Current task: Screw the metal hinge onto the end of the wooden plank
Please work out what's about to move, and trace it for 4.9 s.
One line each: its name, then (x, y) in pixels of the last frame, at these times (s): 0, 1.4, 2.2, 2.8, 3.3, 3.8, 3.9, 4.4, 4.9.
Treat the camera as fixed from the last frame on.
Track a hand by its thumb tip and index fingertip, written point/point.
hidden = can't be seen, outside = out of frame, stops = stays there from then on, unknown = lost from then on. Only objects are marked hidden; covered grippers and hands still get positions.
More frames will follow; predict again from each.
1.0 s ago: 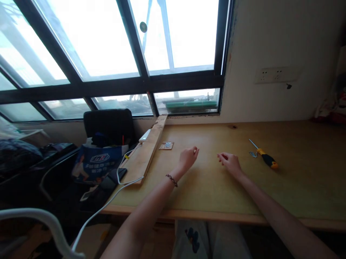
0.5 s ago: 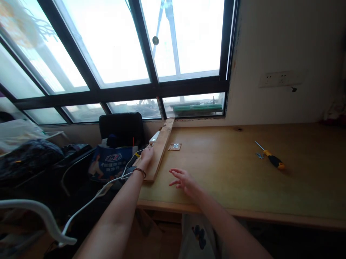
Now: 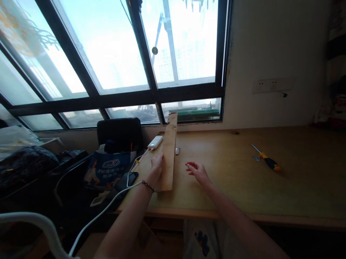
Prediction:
long wooden plank: hidden (219, 155) (217, 152) (216, 151) (216, 147) stops
small wooden piece: (177, 151) (177, 151) (177, 151) (177, 151) (177, 151) (177, 149) (178, 150) (203, 151) (214, 154)
metal hinge: (177, 150) (177, 150) (177, 150) (177, 150) (177, 150) (177, 150) (178, 149) (204, 150) (217, 154)
right hand: (187, 164)/(187, 163) (222, 154)/(222, 153) (224, 152)/(224, 150) (225, 154)/(225, 151) (226, 152)/(225, 151) (225, 152)/(225, 151) (225, 152)/(225, 152) (217, 154)/(215, 153) (216, 155)/(218, 155)

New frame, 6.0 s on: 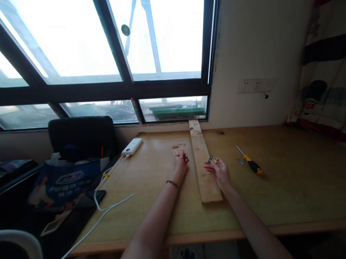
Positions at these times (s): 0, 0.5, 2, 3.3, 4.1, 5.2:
small wooden piece: (180, 150) (186, 146) stops
metal hinge: (212, 161) (200, 147) (192, 147) stops
left hand: (184, 149)/(184, 154) (190, 148)/(191, 155) stops
right hand: (210, 160)/(211, 160) (196, 145)/(198, 145) (194, 145)/(195, 144) (245, 159)/(246, 159) (240, 157)/(242, 158) (198, 144)/(197, 144)

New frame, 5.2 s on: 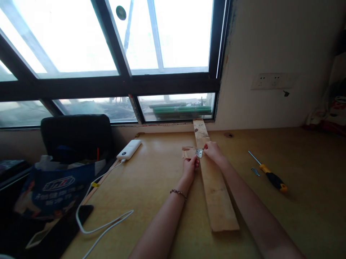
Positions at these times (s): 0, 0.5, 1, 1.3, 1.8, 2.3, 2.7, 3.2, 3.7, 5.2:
right hand: (206, 150)/(204, 149) (203, 149)/(204, 147) (204, 146)/(203, 145) (199, 147)/(200, 147) (199, 149)/(199, 148) (197, 150)/(197, 149) (240, 151)/(240, 151) unknown

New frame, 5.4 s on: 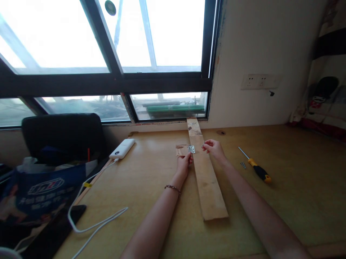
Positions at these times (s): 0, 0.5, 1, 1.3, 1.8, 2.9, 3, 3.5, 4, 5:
small metal screw: (203, 147) (193, 147) (192, 148) (193, 148) hidden hidden hidden hidden hidden hidden
left hand: (191, 153)/(191, 157) (191, 153)/(191, 157) (191, 153)/(190, 156) (191, 153)/(189, 157) (191, 153)/(189, 155) (177, 153)/(177, 153) (178, 154)/(177, 153) (181, 154)/(181, 153) (184, 156)/(178, 152) (185, 162)/(177, 153)
right hand: (204, 145)/(205, 145) (194, 146)/(194, 146) (194, 147)/(193, 147) (194, 147)/(194, 147) (191, 151)/(192, 141) (190, 157)/(190, 139) (190, 157)/(191, 138) (191, 154)/(193, 137) (191, 154)/(193, 137) (211, 157)/(213, 145)

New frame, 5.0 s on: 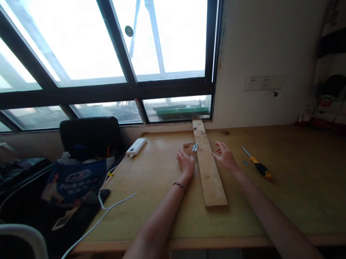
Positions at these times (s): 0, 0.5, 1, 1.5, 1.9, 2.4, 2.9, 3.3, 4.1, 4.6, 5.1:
yellow and black screwdriver: (258, 165) (258, 164) (199, 181) (174, 138) (179, 146) (179, 144) (178, 143) (176, 142) (171, 130) (174, 131) (176, 132)
left hand: (190, 158)/(183, 149) (198, 175)/(203, 166) (201, 172)/(205, 168) (180, 141)/(179, 141) (186, 149)/(184, 148) (185, 147)/(184, 147) (185, 146)/(183, 146) (183, 142)/(180, 143) (179, 129)/(179, 130) (182, 131)/(182, 132) (184, 132)/(184, 132)
right hand: (213, 153)/(215, 143) (262, 170)/(264, 168) (206, 182)/(199, 182) (195, 152)/(202, 133) (195, 153)/(198, 133) (194, 154)/(197, 133) (194, 153)/(196, 134) (194, 153)/(195, 139) stops

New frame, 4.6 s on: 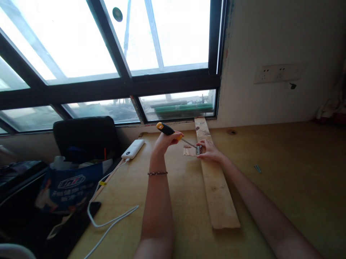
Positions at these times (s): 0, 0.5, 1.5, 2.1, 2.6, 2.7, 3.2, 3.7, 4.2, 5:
yellow and black screwdriver: (172, 134) (175, 134) (173, 134) (177, 133) (175, 132) (174, 132) (186, 139) (193, 144) (191, 140) (191, 138)
left hand: (182, 134)/(182, 134) (184, 134)/(184, 135) (182, 134)/(183, 135) (186, 134)/(186, 134) (185, 133)/(184, 133) (183, 132)/(182, 133) (193, 145)/(189, 145) (197, 153)/(196, 152) (198, 148)/(195, 148) (197, 146)/(197, 146)

